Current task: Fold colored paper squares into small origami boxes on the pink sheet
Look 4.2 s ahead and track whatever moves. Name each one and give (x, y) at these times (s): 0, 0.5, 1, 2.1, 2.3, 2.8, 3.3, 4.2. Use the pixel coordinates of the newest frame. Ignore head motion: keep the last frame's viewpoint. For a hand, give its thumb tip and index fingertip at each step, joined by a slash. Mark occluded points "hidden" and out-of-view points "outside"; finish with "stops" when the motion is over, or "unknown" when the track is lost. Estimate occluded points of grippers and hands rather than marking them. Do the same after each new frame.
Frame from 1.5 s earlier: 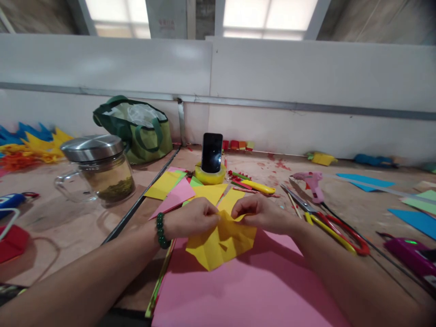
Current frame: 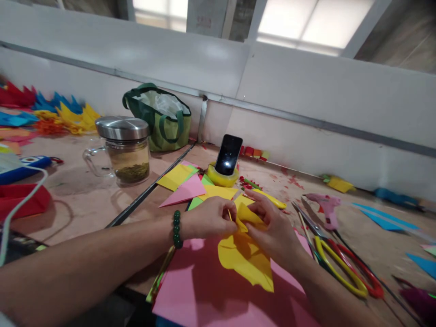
creased yellow origami paper: (246, 248) (247, 232) (244, 230) (241, 224) (242, 225) (252, 212) (249, 222) (246, 216)
left hand: (231, 229)/(238, 228) (233, 220)/(236, 214) (230, 217)/(235, 216) (253, 227)/(254, 213) (254, 231)/(250, 201) (247, 227)/(243, 210) (241, 228)/(246, 211) (239, 223)/(242, 204)
right hand: (246, 221)/(243, 194) (252, 218)/(246, 198) (261, 212)/(263, 197) (257, 216)/(249, 209) (256, 215)/(248, 214) (270, 209)/(263, 206) (262, 213)/(257, 213) (254, 214)/(252, 200)

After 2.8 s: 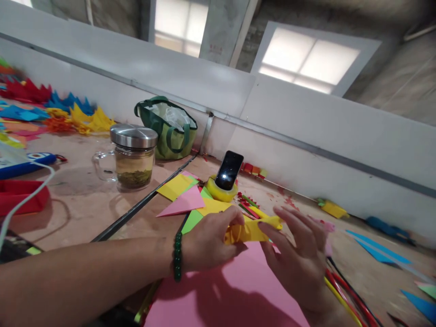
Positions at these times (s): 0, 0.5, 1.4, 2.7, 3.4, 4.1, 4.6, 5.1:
creased yellow origami paper: (251, 232) (247, 241) (244, 235) (236, 241) (235, 252) (234, 261) (234, 250) (241, 240)
left hand: (245, 246)/(241, 228) (239, 247)/(245, 230) (237, 242)/(241, 221) (251, 242)/(250, 230) (244, 249)/(248, 234) (239, 241)/(244, 240) (240, 237)/(238, 239) (237, 229)/(233, 227)
right hand: (268, 230)/(261, 226) (261, 233)/(255, 232) (251, 233)/(250, 218) (257, 232)/(254, 235) (253, 234)/(248, 236) (251, 235)/(244, 236) (255, 229)/(264, 204) (256, 225)/(259, 215)

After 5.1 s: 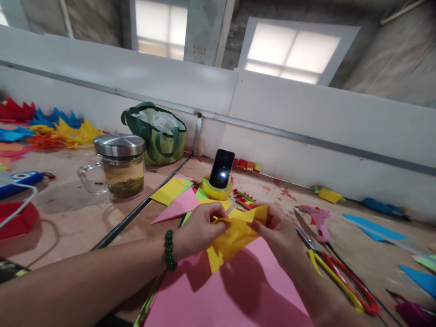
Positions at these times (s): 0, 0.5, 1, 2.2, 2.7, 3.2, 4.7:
creased yellow origami paper: (235, 236) (238, 245) (235, 245) (233, 253) (231, 246) (238, 229) (233, 244)
left hand: (230, 225)/(227, 224) (237, 225)/(228, 225) (237, 223)/(234, 231) (234, 237)/(235, 228) (230, 226)/(234, 240) (225, 227)/(232, 231) (222, 235)/(232, 234)
right hand: (248, 219)/(251, 209) (247, 223)/(248, 213) (246, 222)/(245, 215) (246, 229)/(245, 226) (252, 237)/(243, 239) (259, 229)/(253, 235) (248, 240)/(238, 212)

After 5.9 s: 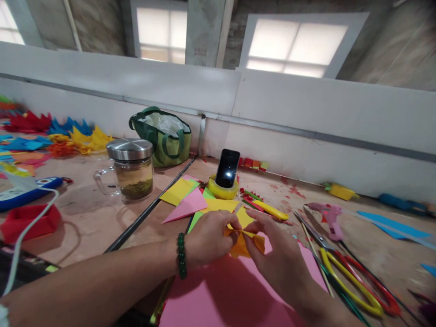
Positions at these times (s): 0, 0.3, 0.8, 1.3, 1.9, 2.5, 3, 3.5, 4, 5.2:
creased yellow origami paper: (243, 243) (239, 243) (239, 248) (236, 259) (237, 237) (234, 222) (239, 247) (239, 238) (239, 236) (235, 241)
left hand: (233, 232)/(240, 234) (232, 230)/(240, 231) (233, 234)/(241, 236) (230, 241)/(239, 246) (227, 215)/(235, 219) (221, 204)/(230, 208) (228, 225)/(236, 226) (230, 220)/(224, 227) (232, 218)/(227, 226) (227, 219)/(222, 225)
right hand: (255, 234)/(247, 214) (249, 234)/(251, 206) (250, 231)/(245, 213) (248, 236)/(240, 214) (240, 225)/(242, 210) (238, 228)/(238, 220) (242, 226)/(243, 218) (244, 218)/(244, 219) (243, 225)/(245, 219) (241, 230)/(239, 233)

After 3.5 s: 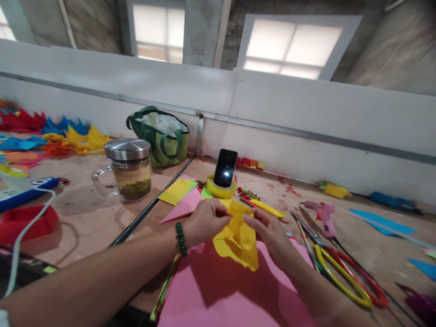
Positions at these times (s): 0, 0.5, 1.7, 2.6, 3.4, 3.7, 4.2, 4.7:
creased yellow origami paper: (237, 236) (236, 234) (233, 238) (234, 246) (233, 242) (236, 247) (238, 249) (239, 245)
left hand: (228, 219)/(222, 226) (230, 217)/(225, 224) (225, 218)/(220, 224) (228, 221)/(232, 228) (225, 219)/(221, 225) (226, 223)/(223, 231) (227, 227)/(223, 233) (234, 218)/(230, 228)
right hand: (242, 216)/(242, 217) (241, 224)/(243, 217) (239, 228)/(237, 231) (240, 228)/(237, 231) (244, 228)/(240, 229) (240, 228)/(238, 234) (242, 226)/(239, 228) (248, 223)/(249, 228)

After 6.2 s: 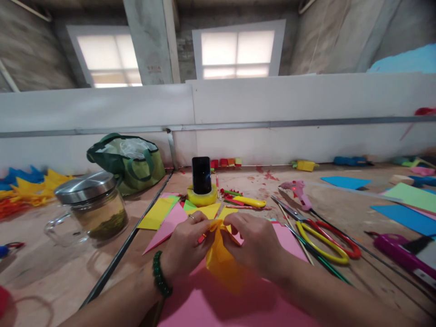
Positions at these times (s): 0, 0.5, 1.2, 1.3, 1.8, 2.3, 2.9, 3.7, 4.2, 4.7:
creased yellow origami paper: (222, 253) (223, 256) (222, 243) (221, 243) (219, 244) (223, 255) (223, 265) (224, 251) (223, 260) (224, 259)
left hand: (212, 229)/(217, 233) (211, 231)/(221, 231) (215, 229)/(218, 222) (214, 230)/(217, 221) (211, 232)/(220, 222) (206, 226)/(217, 221) (213, 228)/(209, 195) (218, 244)/(223, 247) (216, 240)/(219, 246) (210, 235)/(221, 237)
right hand: (228, 229)/(226, 229) (230, 228)/(228, 233) (229, 230)/(229, 238) (228, 232)/(228, 239) (225, 234)/(221, 238) (223, 222)/(218, 217) (220, 227)/(219, 226) (229, 230)/(226, 236) (225, 238)/(224, 244) (225, 239)/(215, 231)

